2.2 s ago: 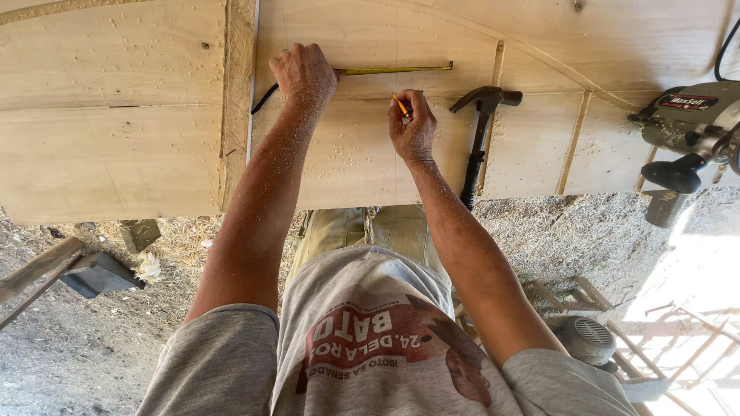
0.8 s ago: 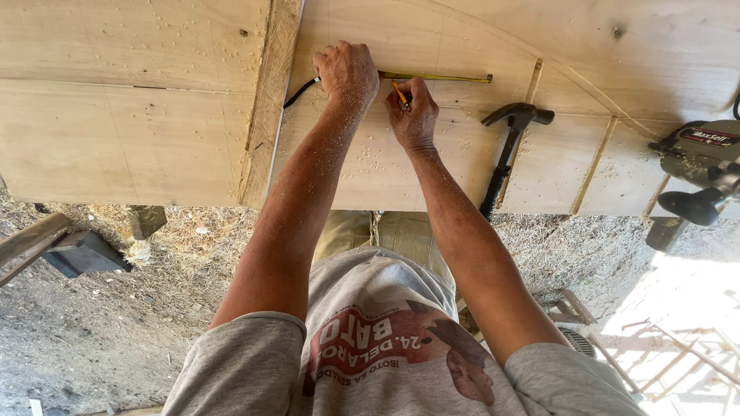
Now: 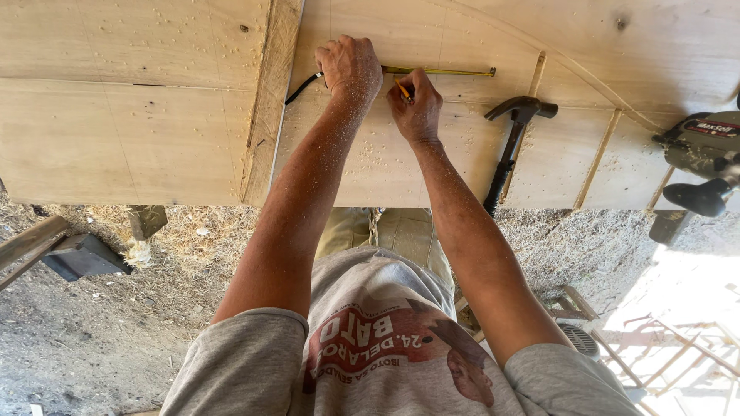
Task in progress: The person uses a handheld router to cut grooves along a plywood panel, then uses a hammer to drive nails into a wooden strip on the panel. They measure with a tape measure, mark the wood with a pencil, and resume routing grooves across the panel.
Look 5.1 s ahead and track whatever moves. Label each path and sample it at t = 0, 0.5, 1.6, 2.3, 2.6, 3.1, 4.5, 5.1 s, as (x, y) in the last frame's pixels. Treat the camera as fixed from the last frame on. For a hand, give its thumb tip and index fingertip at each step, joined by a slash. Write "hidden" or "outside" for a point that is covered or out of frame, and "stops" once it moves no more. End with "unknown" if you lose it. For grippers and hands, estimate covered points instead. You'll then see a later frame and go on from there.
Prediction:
green and black tape measure: (383, 70) (309, 47) (180, 140) stops
yellow pencil: (404, 90) (352, 110) (221, 101) stops
black claw hammer: (510, 146) (510, 146) (510, 146) (511, 145) (467, 134) (460, 124) stops
long wooden strip: (273, 88) (273, 88) (327, 85) (378, 119) (374, 126) (375, 134) (375, 128) (374, 127)
left hand: (365, 61)/(348, 61) (336, 37)/(304, 47) (339, 134)/(315, 116) (385, 172)/(348, 152) (381, 180)/(351, 166) stops
right hand: (392, 82)/(402, 83) (337, 106)/(335, 97) (422, 123)/(436, 105) (488, 157)/(509, 151) (452, 146)/(473, 136) (441, 142)/(471, 114) stops

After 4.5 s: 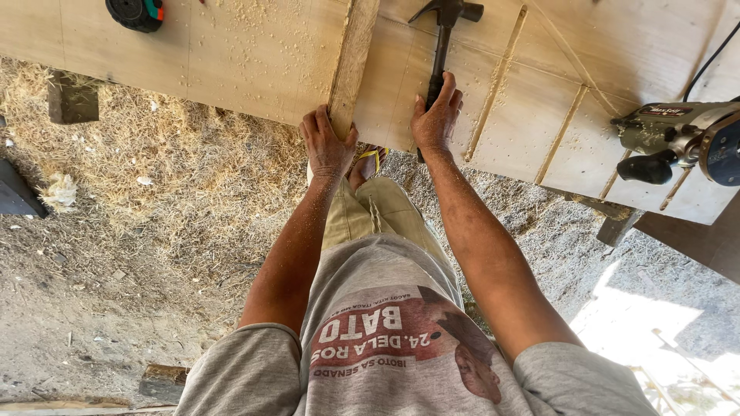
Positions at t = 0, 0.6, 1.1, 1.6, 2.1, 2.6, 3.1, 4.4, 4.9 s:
black claw hammer: (439, 65) (439, 64) (439, 64) (439, 65) (438, 65) (437, 64) (436, 63) outside outside
long wooden strip: (353, 52) (352, 50) (352, 52) (351, 52) (350, 52) (349, 53) (349, 53) outside outside
left hand: (352, 126)/(323, 101) (351, 127)/(322, 102) (351, 128)/(322, 102) (351, 130)/(322, 103) (350, 129)/(321, 104) (348, 128)/(320, 103) (348, 127)/(318, 102) (369, 15)/outside (371, 24)/outside
right hand: (418, 96)/(448, 65) (418, 97)/(447, 66) (417, 97)/(447, 66) (417, 97)/(447, 66) (417, 97)/(446, 66) (415, 97)/(445, 66) (415, 96)/(445, 66) outside/(445, 1) outside

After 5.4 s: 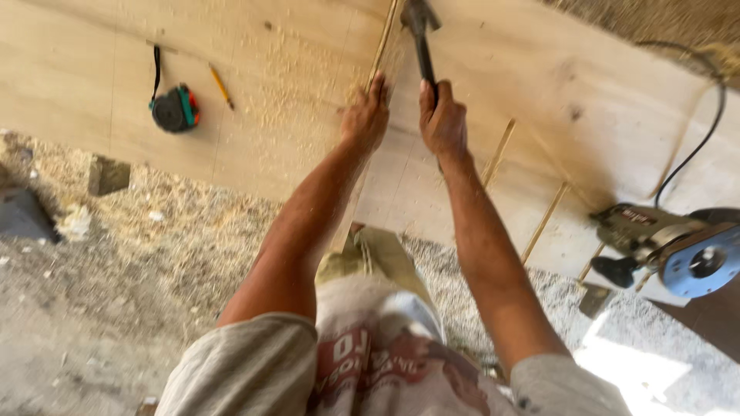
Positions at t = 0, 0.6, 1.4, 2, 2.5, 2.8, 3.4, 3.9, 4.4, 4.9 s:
black claw hammer: (427, 72) (431, 154) (383, 234) (389, 263) (376, 231) (357, 227) (227, 154) (228, 171) stops
long wooden strip: (376, 104) (368, 125) (359, 150) (360, 162) (362, 159) (375, 117) stops
left hand: (380, 109)/(386, 75) (377, 104)/(374, 69) (346, 196)/(329, 184) (352, 194)/(341, 188) (355, 196)/(344, 188) (333, 190)/(322, 195) (248, 142)/(234, 142) (365, 180)/(358, 164) (527, 244)/(518, 230) (575, 224)/(563, 250)
right hand: (421, 86)/(429, 98) (430, 164)/(428, 171) (389, 231)/(390, 231) (403, 269)/(401, 261) (385, 234)/(386, 234) (366, 238)/(372, 230) (310, 203)/(318, 185) (369, 206)/(379, 197) (560, 254)/(560, 249) (709, 222)/(686, 201)

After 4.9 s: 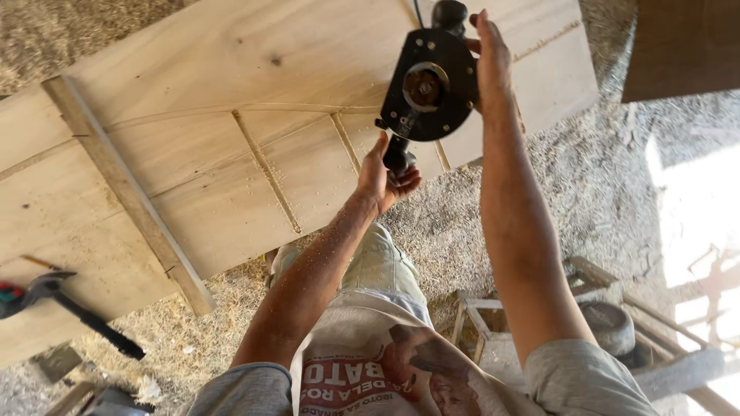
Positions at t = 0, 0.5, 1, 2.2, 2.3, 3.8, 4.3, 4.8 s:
handheld electric router: (428, 87) (423, 111) (308, 152) (186, 186) (174, 166) (131, 107) (140, 105) (143, 103)
left hand: (379, 134)/(410, 158) (378, 150)/(389, 154) (266, 201)/(220, 157) (195, 227)/(184, 237) (181, 209)/(169, 219) (179, 155)/(153, 164) (200, 164)/(173, 167) (200, 163)/(178, 172)
right hand: (489, 18)/(476, 14) (487, 20)/(460, 35) (361, 136)/(351, 120) (173, 121)/(161, 121) (162, 98)/(150, 101) unknown

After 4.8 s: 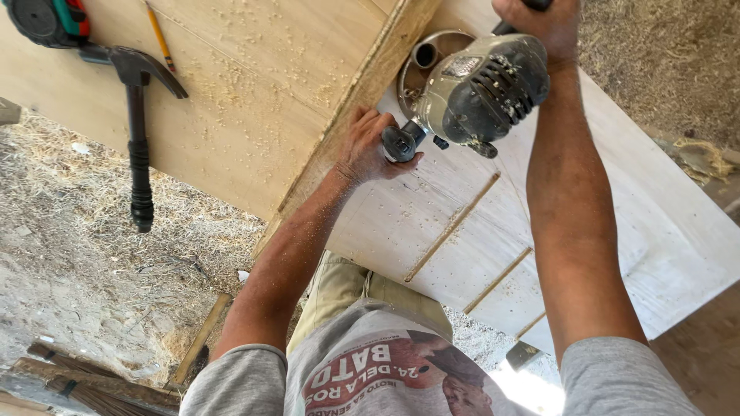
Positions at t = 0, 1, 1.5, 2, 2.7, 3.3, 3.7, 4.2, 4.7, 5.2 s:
handheld electric router: (474, 90) (472, 88) (468, 82) (470, 82) (472, 85) (469, 85) (468, 88) (467, 77) (465, 76) (463, 82)
left hand: (418, 156)/(393, 136) (417, 151)/(393, 135) (414, 150)/(390, 133) (416, 152)/(390, 135) (416, 151)/(392, 136) (413, 150)/(391, 132) (411, 152)/(388, 133) (411, 144)/(389, 122) (411, 146)/(387, 127) (407, 148)/(383, 123)

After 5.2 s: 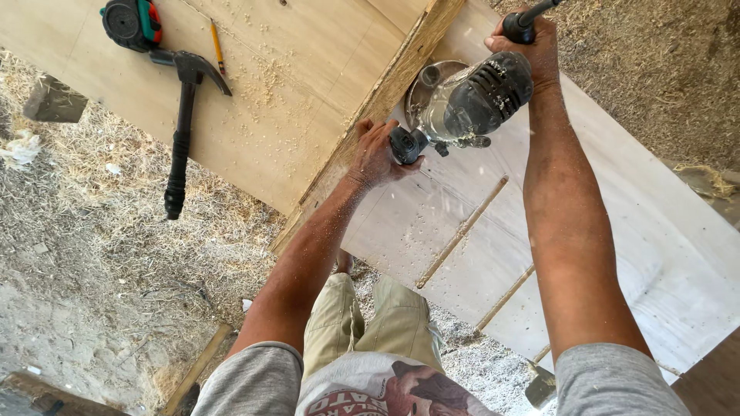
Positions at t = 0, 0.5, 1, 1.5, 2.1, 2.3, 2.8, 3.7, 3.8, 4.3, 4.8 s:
handheld electric router: (471, 99) (468, 103) (467, 104) (465, 111) (458, 117) (456, 119) (446, 130) (429, 149) (428, 152) (423, 159) (416, 171)
left hand: (420, 160)/(399, 136) (420, 160)/(401, 140) (417, 164)/(399, 138) (418, 166)/(398, 141) (409, 173)/(392, 147) (408, 176)/(391, 144) (401, 184)/(382, 149) (388, 201)/(373, 170) (387, 202)/(372, 172) (383, 211)/(369, 181) (378, 220)/(357, 195)
right hand: (485, 36)/(494, 32) (480, 45)/(494, 36) (479, 47)/(494, 39) (476, 52)/(492, 45) (469, 59)/(484, 51) (468, 62)/(484, 55) (459, 74)/(474, 66) (442, 95)/(454, 84) (439, 99)/(452, 87) (434, 106)/(448, 98) (425, 119)/(439, 111)

